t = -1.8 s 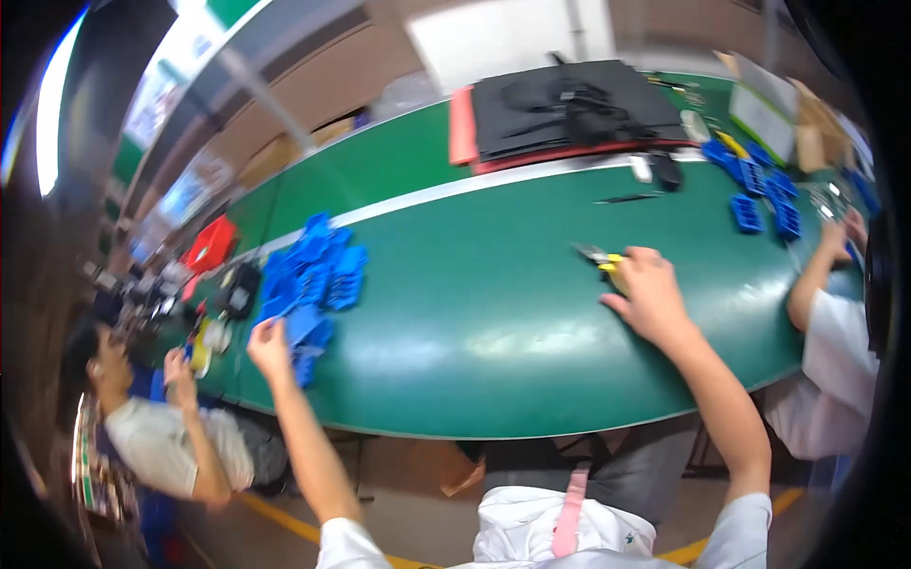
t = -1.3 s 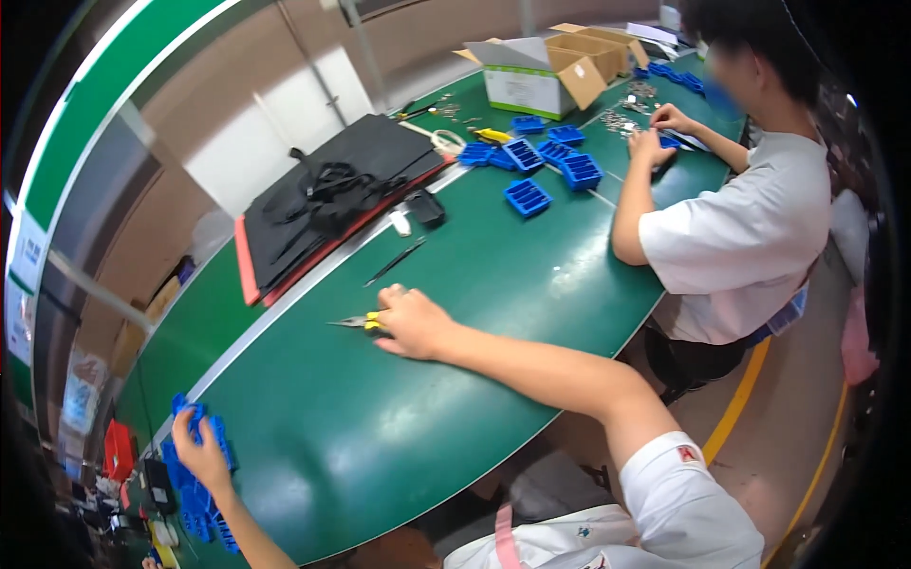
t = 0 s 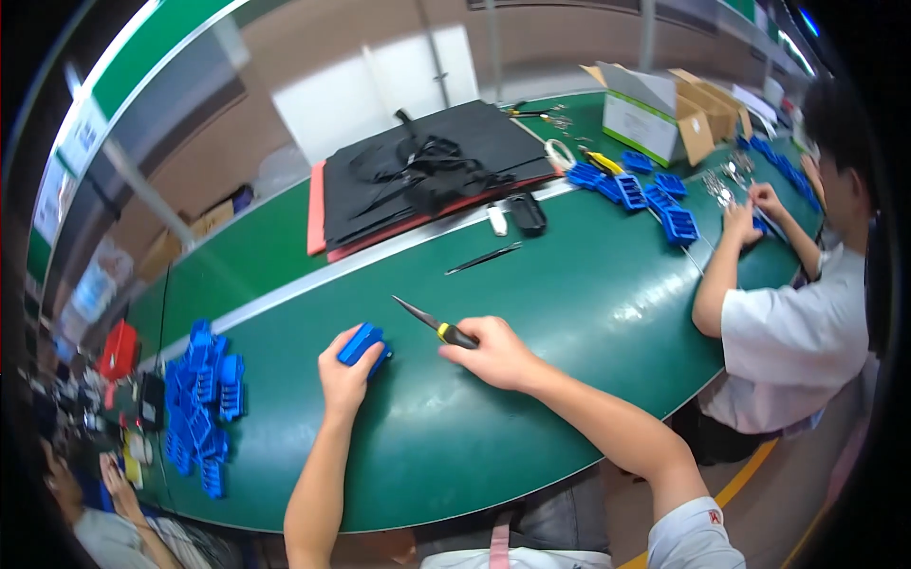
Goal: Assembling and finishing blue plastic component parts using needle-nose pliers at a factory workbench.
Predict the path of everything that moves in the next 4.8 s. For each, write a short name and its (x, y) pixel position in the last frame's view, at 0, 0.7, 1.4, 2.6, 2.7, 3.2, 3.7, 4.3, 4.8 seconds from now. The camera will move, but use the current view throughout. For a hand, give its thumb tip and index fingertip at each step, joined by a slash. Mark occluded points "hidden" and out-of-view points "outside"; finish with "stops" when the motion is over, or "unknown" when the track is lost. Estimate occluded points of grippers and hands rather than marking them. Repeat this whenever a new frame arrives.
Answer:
yellow and black needle-nose pliers: (444, 331) (446, 374) (446, 374) (441, 385) (441, 385) (448, 386) (445, 375) (445, 362) (443, 372)
blue plastic slotted holder: (364, 349) (370, 358) (369, 355) (376, 354) (374, 353) (372, 355) (369, 356) (343, 339) (339, 348)
left hand: (382, 348)/(369, 330) (395, 353)/(385, 334) (390, 350)/(380, 329) (398, 347)/(385, 326) (397, 346)/(383, 325) (390, 355)/(381, 333) (375, 363)/(379, 342) (359, 352)/(359, 332) (357, 350)/(340, 318)
right hand: (447, 352)/(463, 353) (454, 392)/(462, 393) (452, 390)/(463, 395) (450, 404)/(462, 403) (449, 402)/(461, 403) (460, 405)/(469, 402) (450, 392)/(456, 392) (446, 379)/(450, 380) (449, 390)/(446, 390)

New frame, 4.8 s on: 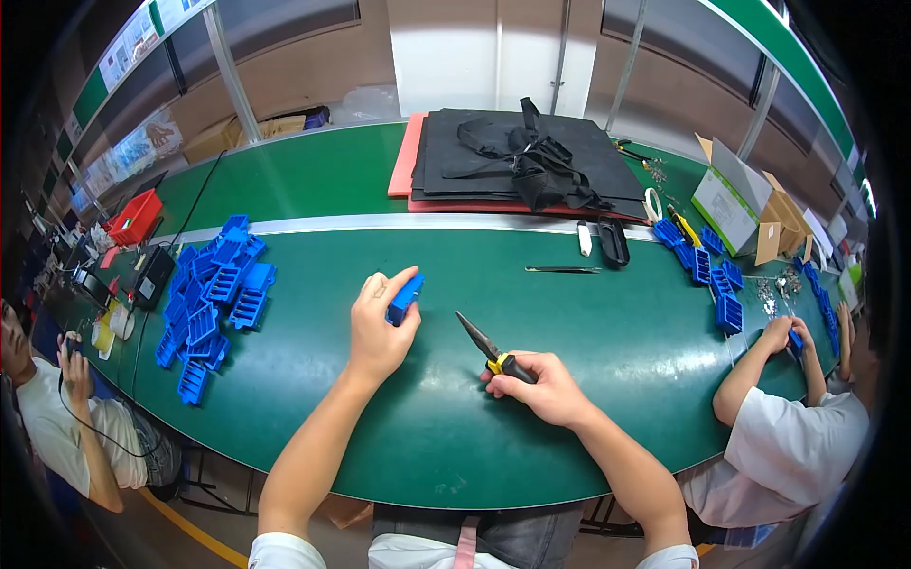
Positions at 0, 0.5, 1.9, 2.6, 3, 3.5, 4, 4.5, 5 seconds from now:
blue plastic slotted holder: (404, 299) (427, 306) (432, 320) (431, 321) (432, 322) (439, 311) (425, 314) (434, 320) (440, 324)
left hand: (412, 307)/(410, 268) (433, 316)/(443, 285) (434, 316)/(445, 300) (437, 320)/(445, 299) (437, 322)/(447, 301) (436, 318)/(453, 304) (430, 315)/(443, 299) (445, 323)/(447, 294) (452, 328)/(453, 300)
right hand: (494, 381)/(487, 380) (497, 376)/(495, 381) (494, 386)/(493, 390) (494, 385)/(487, 384) (492, 383)/(496, 395) (498, 385)/(507, 402) (509, 386)/(506, 397) (491, 399)/(487, 396) (492, 397)/(489, 396)

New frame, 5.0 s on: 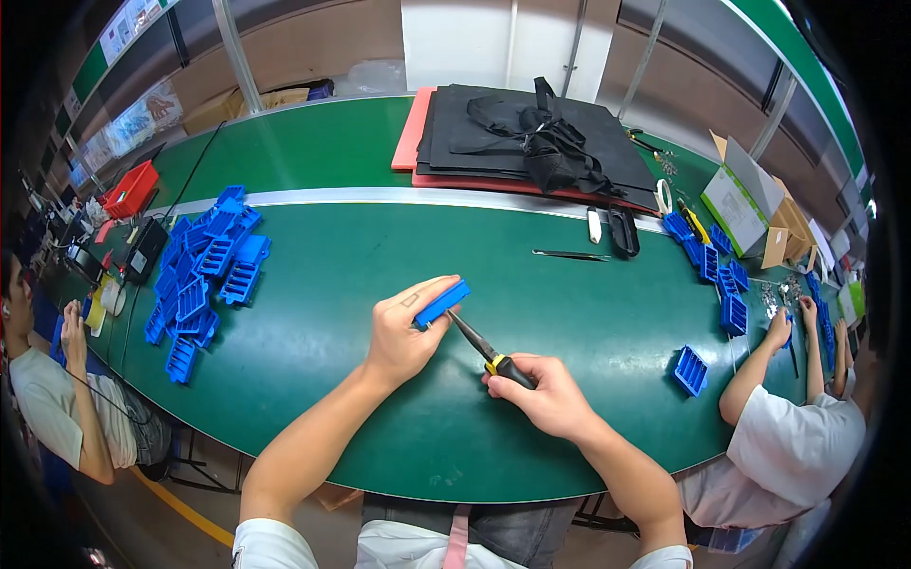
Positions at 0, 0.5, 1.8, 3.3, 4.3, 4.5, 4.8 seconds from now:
yellow and black needle-nose pliers: (495, 361) (513, 381) (527, 351) (557, 332) (498, 381) stops
blue plastic slotted holder: (441, 304) (303, 246) (445, 326) (456, 326) (455, 309) stops
left hand: (454, 310)/(457, 279) (325, 243)/(323, 218) (454, 318)/(446, 303) (464, 338)/(466, 315) (452, 319)/(462, 294) (455, 319)/(464, 294) (443, 316)/(467, 295)
right hand: (492, 385)/(489, 383) (506, 397)/(511, 407) (515, 368)/(512, 371) (543, 357)/(535, 353) (495, 404)/(492, 398) (496, 404)/(494, 402) (497, 404)/(503, 413)

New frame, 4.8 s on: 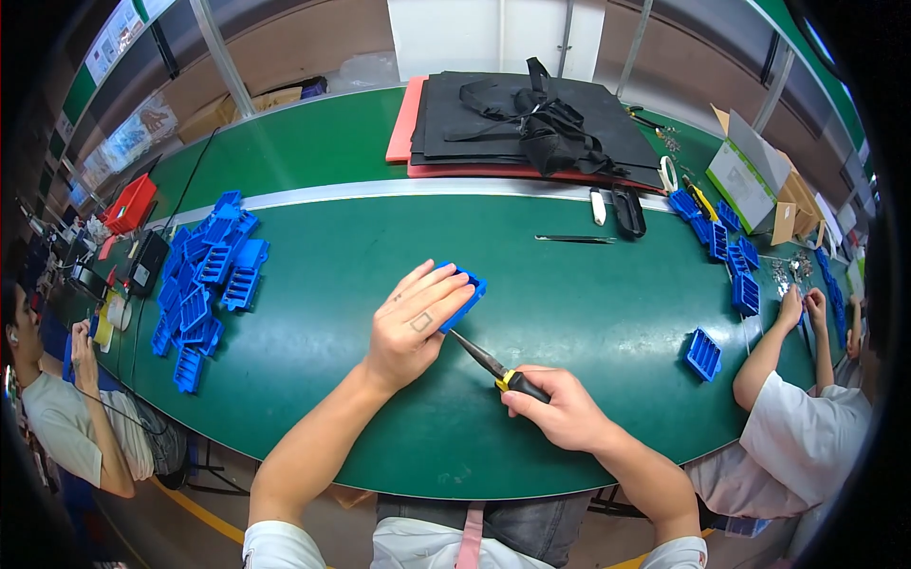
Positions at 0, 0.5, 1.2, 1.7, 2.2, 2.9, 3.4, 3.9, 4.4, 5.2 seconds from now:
yellow and black needle-nose pliers: (507, 377) (563, 333) (572, 326) stops
blue plastic slotted holder: (461, 300) (442, 290) (501, 535) (490, 520) (489, 519) (490, 531) (491, 529) (484, 515) stops
left hand: (446, 309)/(468, 286) (440, 299)/(448, 278) (461, 558)/(446, 512) (472, 532)/(460, 507) (467, 529)/(475, 506) (471, 530)/(481, 523) (480, 520)/(488, 517) (490, 530)/(481, 510) (480, 547)/(454, 492) (472, 528)/(469, 501)
right hand: (505, 396)/(512, 405) (554, 361)/(564, 354) (497, 537)/(507, 511) (496, 519)/(492, 505) (504, 522)/(490, 510) (499, 523)/(494, 520) (502, 517)/(492, 520) (493, 551)/(499, 500) (472, 529)/(482, 506) (477, 537)/(486, 497)

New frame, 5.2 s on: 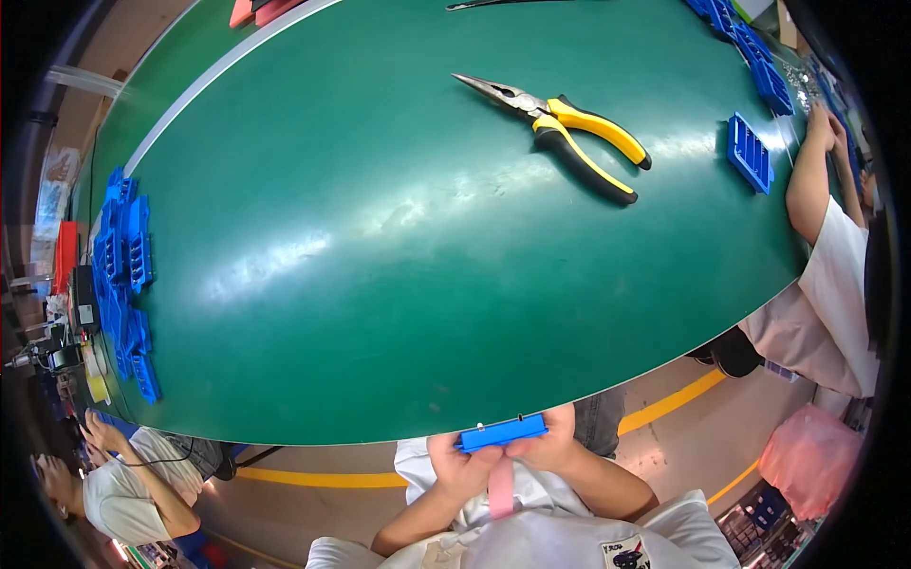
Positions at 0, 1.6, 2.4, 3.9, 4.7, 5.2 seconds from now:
yellow and black needle-nose pliers: (551, 115) (551, 115) (551, 115) (488, 55) (421, 47) (427, 50)
blue plastic slotted holder: (503, 434) (501, 432) (504, 470) (87, 222) hidden hidden
blue plastic slotted holder: (750, 152) (750, 152) (750, 152) (750, 152) (758, 155) (248, 159)
left hand: (489, 453)/(480, 405) (475, 457)/(488, 411) (467, 467)/(494, 463) (100, 211)/(86, 197) (737, 165)/(762, 140) (256, 156)/(251, 127)
right hand: (498, 463)/(498, 398) (503, 438)/(496, 408) (509, 452)/(501, 454) (485, 101)/(496, 79) (422, 73)/(433, 61) (436, 81)/(438, 77)

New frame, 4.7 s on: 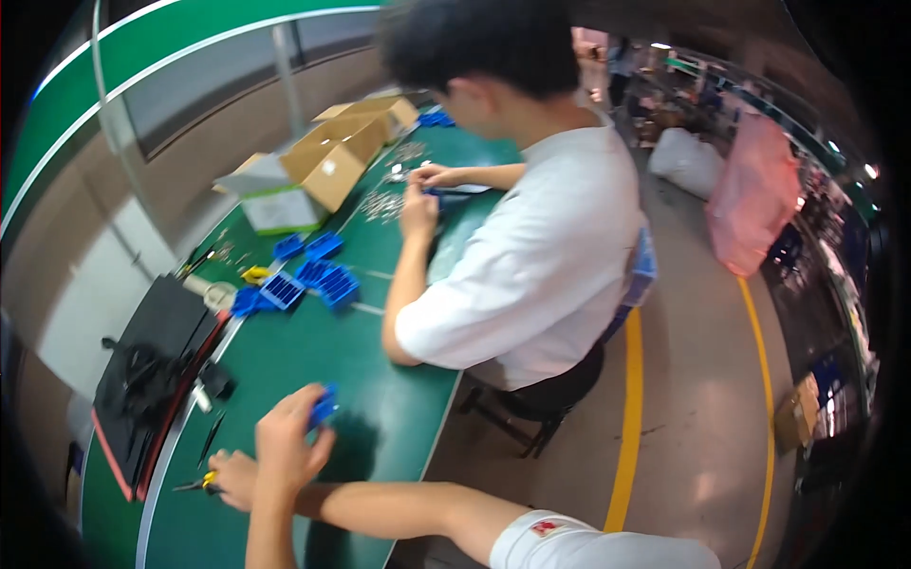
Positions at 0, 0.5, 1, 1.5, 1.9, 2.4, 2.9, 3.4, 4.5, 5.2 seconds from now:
yellow and black needle-nose pliers: (211, 482) (211, 493) (246, 543) (251, 550) (252, 551) (251, 551) (252, 552) (259, 562) (248, 554) (253, 553)
blue plastic slotted holder: (322, 407) outside (195, 566) (198, 567) (201, 568) (201, 567) (197, 568) (200, 565) (194, 568) outside
left hand: (321, 428)/(316, 395) outside/(186, 558) (206, 562)/(185, 551) (207, 564)/(188, 551) (208, 565)/(189, 552) (208, 564)/(187, 551) (206, 564)/(182, 551) (212, 564)/(184, 548) outside/(186, 560) outside/(177, 556)
right hand: (223, 492)/(222, 481) (225, 503)/(226, 497) (255, 558)/(256, 556) (258, 563)/(266, 566) (258, 564)/(266, 565) (258, 566)/(273, 568) (259, 565)/(268, 568) outside outside (262, 566)/(263, 567)

